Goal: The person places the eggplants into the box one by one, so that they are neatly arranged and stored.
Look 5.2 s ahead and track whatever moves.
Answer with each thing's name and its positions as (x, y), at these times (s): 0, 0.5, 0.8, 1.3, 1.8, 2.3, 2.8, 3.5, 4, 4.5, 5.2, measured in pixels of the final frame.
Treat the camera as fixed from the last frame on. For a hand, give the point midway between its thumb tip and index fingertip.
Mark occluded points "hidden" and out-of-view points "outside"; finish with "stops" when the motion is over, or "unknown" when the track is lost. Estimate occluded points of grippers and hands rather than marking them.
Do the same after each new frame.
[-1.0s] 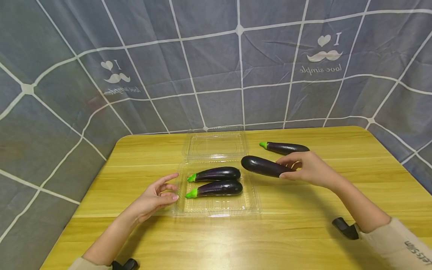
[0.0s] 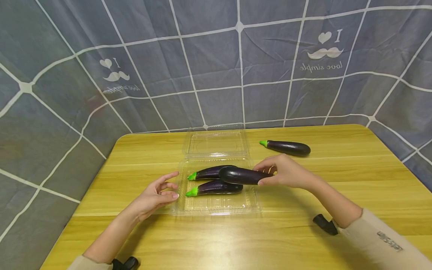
dark purple eggplant with green stem: (248, 177) (239, 183) (233, 186) (227, 189) (224, 193) (223, 195) (219, 196) (214, 199) stops
right hand: (254, 179) (244, 185) (238, 187) (231, 190) (227, 193) (223, 195) (222, 196) (236, 183) (254, 165) (272, 153) (287, 146)

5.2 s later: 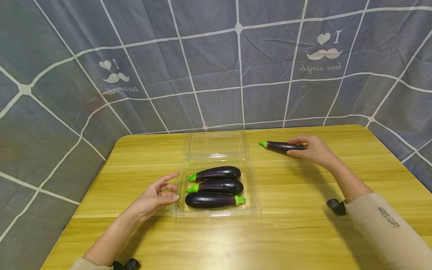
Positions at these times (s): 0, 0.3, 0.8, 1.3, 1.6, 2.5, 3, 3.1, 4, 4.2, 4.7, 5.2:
dark purple eggplant with green stem: (286, 148) (286, 148) (286, 148) (286, 147) (285, 147) (285, 148) (285, 149) (285, 149) (283, 152) (282, 152) (280, 154) (280, 155)
right hand: (286, 147) (291, 145) (294, 146) (293, 146) (292, 146) (293, 148) (292, 149) (292, 149) (290, 152) (291, 153) (288, 155) (289, 156)

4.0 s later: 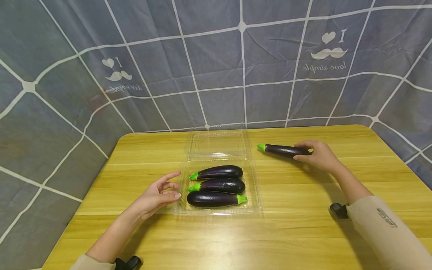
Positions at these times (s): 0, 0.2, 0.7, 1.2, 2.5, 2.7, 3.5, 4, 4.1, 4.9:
dark purple eggplant with green stem: (286, 151) (285, 152) (283, 155) (283, 155) (271, 162) (269, 164) (257, 172) (246, 174) (244, 175) (228, 182)
right hand: (293, 152) (293, 153) (291, 155) (291, 156) (281, 163) (278, 165) (266, 173) (255, 175) (252, 175) (235, 181)

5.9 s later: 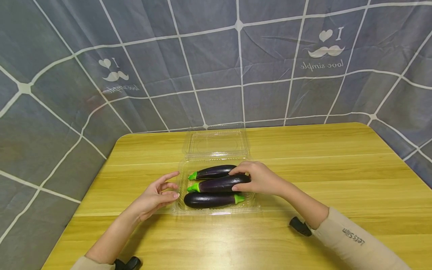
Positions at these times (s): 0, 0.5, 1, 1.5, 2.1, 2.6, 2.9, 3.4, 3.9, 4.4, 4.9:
right hand: (229, 183) (228, 182) (231, 179) (247, 169) (250, 169) (248, 166) (252, 164) (249, 164) (249, 164) (248, 158) (248, 156)

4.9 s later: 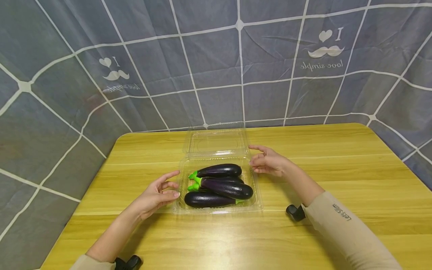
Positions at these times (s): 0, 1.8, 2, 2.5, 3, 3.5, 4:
right hand: (248, 155) (248, 158) (248, 157) (250, 160) (251, 164) (251, 162) (254, 162)

